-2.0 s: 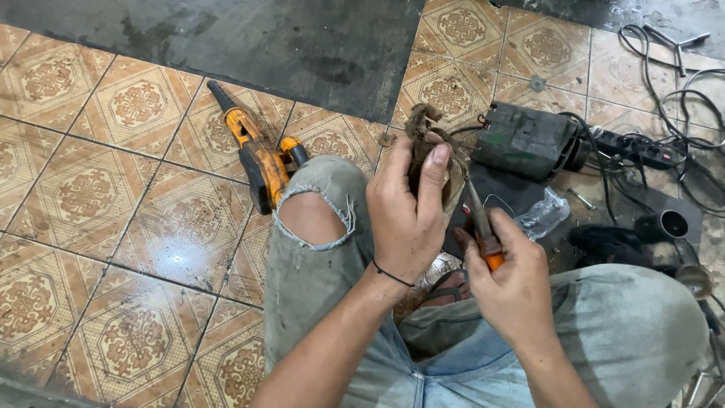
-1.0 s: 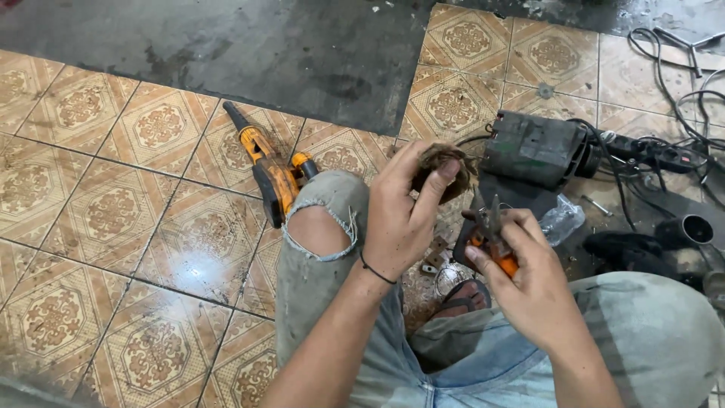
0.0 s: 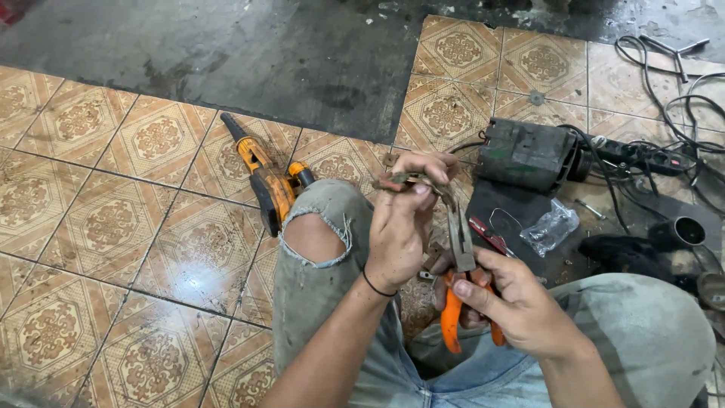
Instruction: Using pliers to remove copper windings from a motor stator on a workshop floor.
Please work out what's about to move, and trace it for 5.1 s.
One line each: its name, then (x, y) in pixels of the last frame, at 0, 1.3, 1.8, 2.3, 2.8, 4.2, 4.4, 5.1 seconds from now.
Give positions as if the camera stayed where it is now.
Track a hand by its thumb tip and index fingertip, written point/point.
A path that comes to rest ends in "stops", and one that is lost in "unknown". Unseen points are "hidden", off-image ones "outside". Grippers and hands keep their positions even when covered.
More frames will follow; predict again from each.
orange-handled needle-nose pliers: (466, 274) (470, 274) (489, 259) (474, 265) (474, 262) (508, 281) (511, 282) (494, 271)
dirty brown copper winding coil: (419, 184) (436, 188) (469, 183) (437, 168) (443, 166) (497, 183) (499, 183) (460, 186)
left hand: (426, 192)/(442, 183) (465, 246)/(461, 167) (462, 191)/(470, 179) (420, 167)/(430, 173) (446, 173)/(446, 164) (473, 210)/(483, 199) (477, 214)/(486, 202) (453, 194)/(450, 204)
right hand: (460, 286)/(440, 269) (458, 274)/(446, 273) (478, 257)/(462, 263) (468, 259)/(450, 268) (464, 265)/(450, 241) (520, 272)/(477, 273) (526, 275)/(480, 277) (494, 257)/(473, 273)

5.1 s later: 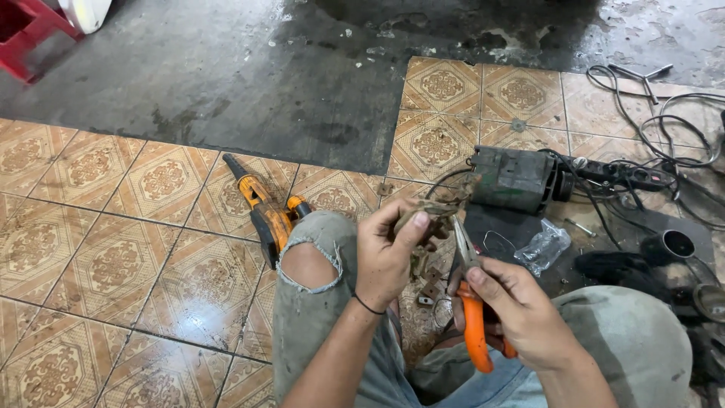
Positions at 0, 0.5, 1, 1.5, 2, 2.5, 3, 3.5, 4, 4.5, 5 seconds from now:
orange-handled needle-nose pliers: (473, 286) (469, 295) (458, 297) (446, 283) (439, 310) (453, 293) (470, 289) (472, 290) (468, 299) (470, 297) (479, 303)
dirty brown copper winding coil: (433, 209) (428, 219) (429, 221) (417, 212) (296, 166) (402, 204) (460, 216) (467, 207) (460, 206) (468, 214) (469, 221)
left hand: (426, 216)/(426, 226) (433, 224)/(437, 218) (432, 226)/(426, 229) (418, 202)/(410, 235) (267, 151)/(297, 165) (376, 193)/(389, 225) (442, 221)/(457, 230) (454, 228)/(461, 230) (447, 222)/(453, 227) (452, 228)/(453, 238) (445, 227)/(463, 231)
right hand: (473, 272)/(455, 289) (476, 282)/(449, 300) (449, 303)/(439, 305) (432, 285)/(427, 296) (426, 322)/(430, 318) (444, 301)/(445, 298) (462, 293)/(446, 284) (473, 286)/(449, 285) (460, 301)/(439, 289) (465, 296)/(446, 289) (478, 299)/(451, 300)

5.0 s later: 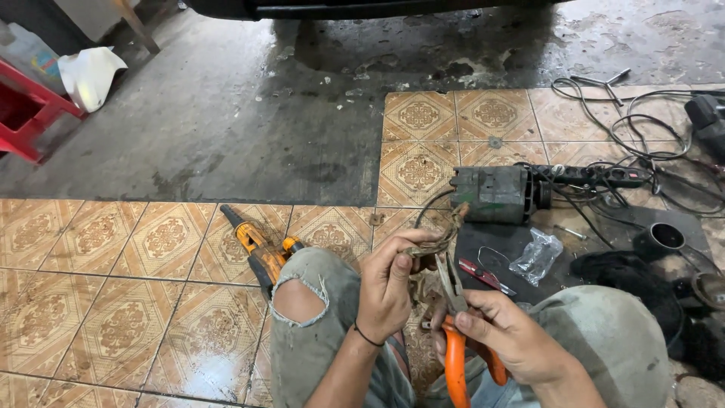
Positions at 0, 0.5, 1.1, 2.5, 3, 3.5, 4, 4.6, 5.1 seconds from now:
orange-handled needle-nose pliers: (461, 320) (464, 320) (448, 316) (447, 321) (449, 325) (442, 326) (435, 309) (435, 308) (439, 305)
dirty brown copper winding coil: (434, 243) (430, 244) (408, 241) (418, 243) (419, 246) (408, 254) (399, 245) (400, 242) (408, 243)
left hand: (410, 251)/(433, 252) (413, 258)/(420, 266) (404, 244)/(409, 244) (412, 251)/(424, 243) (406, 259)/(420, 255) (408, 258)/(401, 270) (403, 232)/(390, 260) (411, 236)/(399, 248) (418, 241)/(411, 246)
right hand: (458, 316)/(437, 320) (463, 310)/(443, 327) (440, 305)/(426, 326) (451, 310)/(435, 323) (452, 312)/(431, 333) (435, 308)/(421, 330) (424, 305)/(420, 319) stops

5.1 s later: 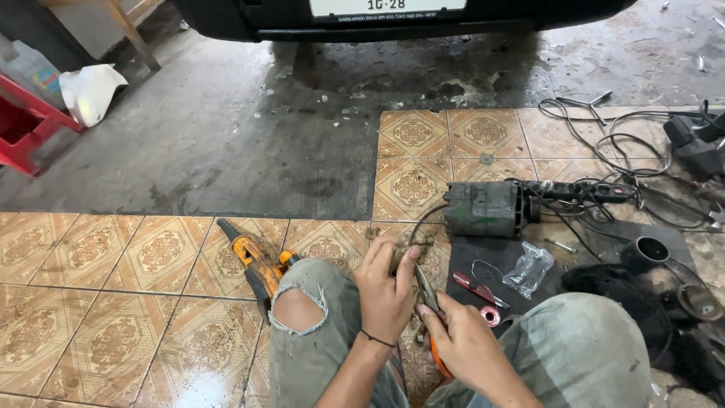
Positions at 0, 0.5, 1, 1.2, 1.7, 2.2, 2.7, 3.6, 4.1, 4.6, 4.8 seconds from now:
orange-handled needle-nose pliers: (435, 315) (440, 318) (443, 324) (442, 328) (440, 341) (437, 321) (438, 325) (448, 311) (446, 320) (450, 317) (452, 317)
dirty brown copper winding coil: (404, 254) (396, 252) (405, 256) (402, 272) (395, 283) (405, 260) (398, 245) (408, 245) (398, 248) (397, 254) (394, 256)
left hand: (415, 252)/(408, 256) (389, 241)/(401, 252) (397, 243)/(399, 271) (404, 257)/(401, 278) (410, 275)/(390, 297) (412, 252)/(394, 272) (387, 240)/(390, 238) (399, 257)/(414, 250) (380, 245)/(403, 249) (375, 241)/(395, 248) (371, 243)/(390, 249)
right hand: (423, 315)/(420, 325) (427, 322)/(417, 315) (431, 323)/(427, 326) (432, 335)/(445, 347) (430, 346)/(445, 362) (421, 315)/(427, 332) (419, 320)/(436, 339) (437, 311)/(441, 329) (433, 322)/(443, 337) (436, 319)/(452, 336) (432, 323)/(443, 321)

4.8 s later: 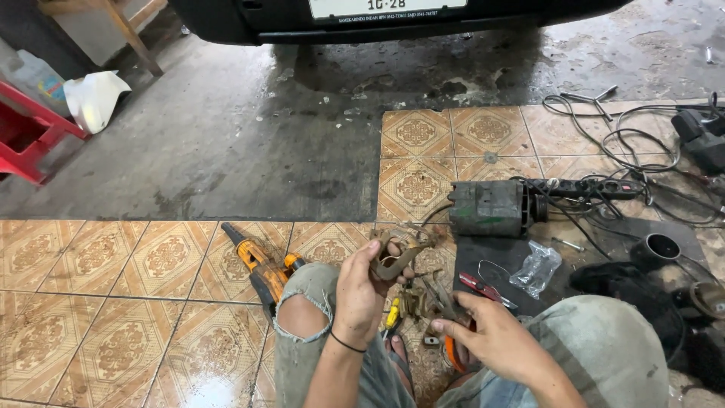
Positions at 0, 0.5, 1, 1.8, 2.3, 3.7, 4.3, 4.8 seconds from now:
dirty brown copper winding coil: (397, 258) (400, 257) (407, 267) (405, 268) (406, 243) (431, 278) (426, 283) (419, 288)
left hand: (373, 246)/(392, 251) (372, 246)/(391, 252) (390, 248)/(397, 261) (411, 270)/(413, 265) (423, 280)/(420, 265) (425, 306)/(426, 293) (419, 309)/(427, 295) (410, 304)/(424, 294)
right hand: (437, 326)/(448, 324) (440, 322)/(443, 326) (438, 319)/(458, 333) (441, 324)/(458, 343) (447, 330)/(462, 346) (449, 319)/(474, 344) (450, 325)/(465, 351) (441, 330)/(456, 350)

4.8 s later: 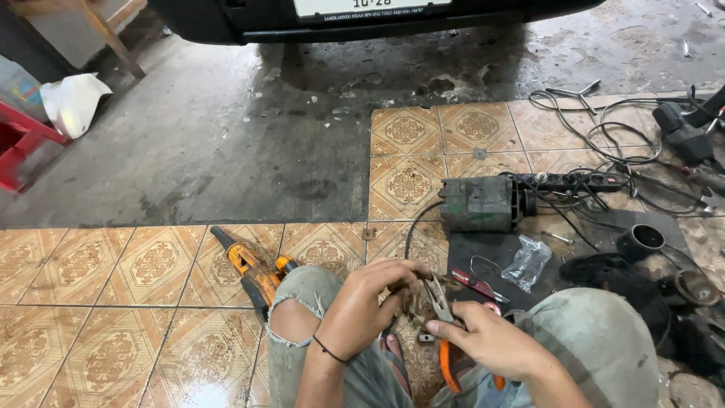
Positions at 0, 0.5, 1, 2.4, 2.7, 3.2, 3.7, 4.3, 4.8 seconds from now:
orange-handled needle-nose pliers: (450, 326) (448, 322) (443, 379) (448, 305) (449, 306) (452, 301) stops
dirty brown copper winding coil: (410, 286) (404, 260) (382, 248) (405, 257) (409, 256) (410, 257) (413, 260) (417, 260) (414, 254)
left hand: (402, 301)/(415, 292) (396, 267)/(404, 243) (375, 248)/(369, 230) (406, 263)/(404, 251) (407, 261)/(402, 248) (411, 266)/(407, 249) (415, 270)/(413, 256) (414, 269)/(414, 248) (406, 257)/(403, 238)
right hand: (434, 327)/(448, 346) (435, 317)/(428, 335) (454, 400)/(450, 382) (456, 323)/(456, 296) (448, 318)/(453, 300) (456, 322)/(460, 299) (461, 319)/(467, 294) (457, 313)/(454, 285) (448, 314)/(455, 291)

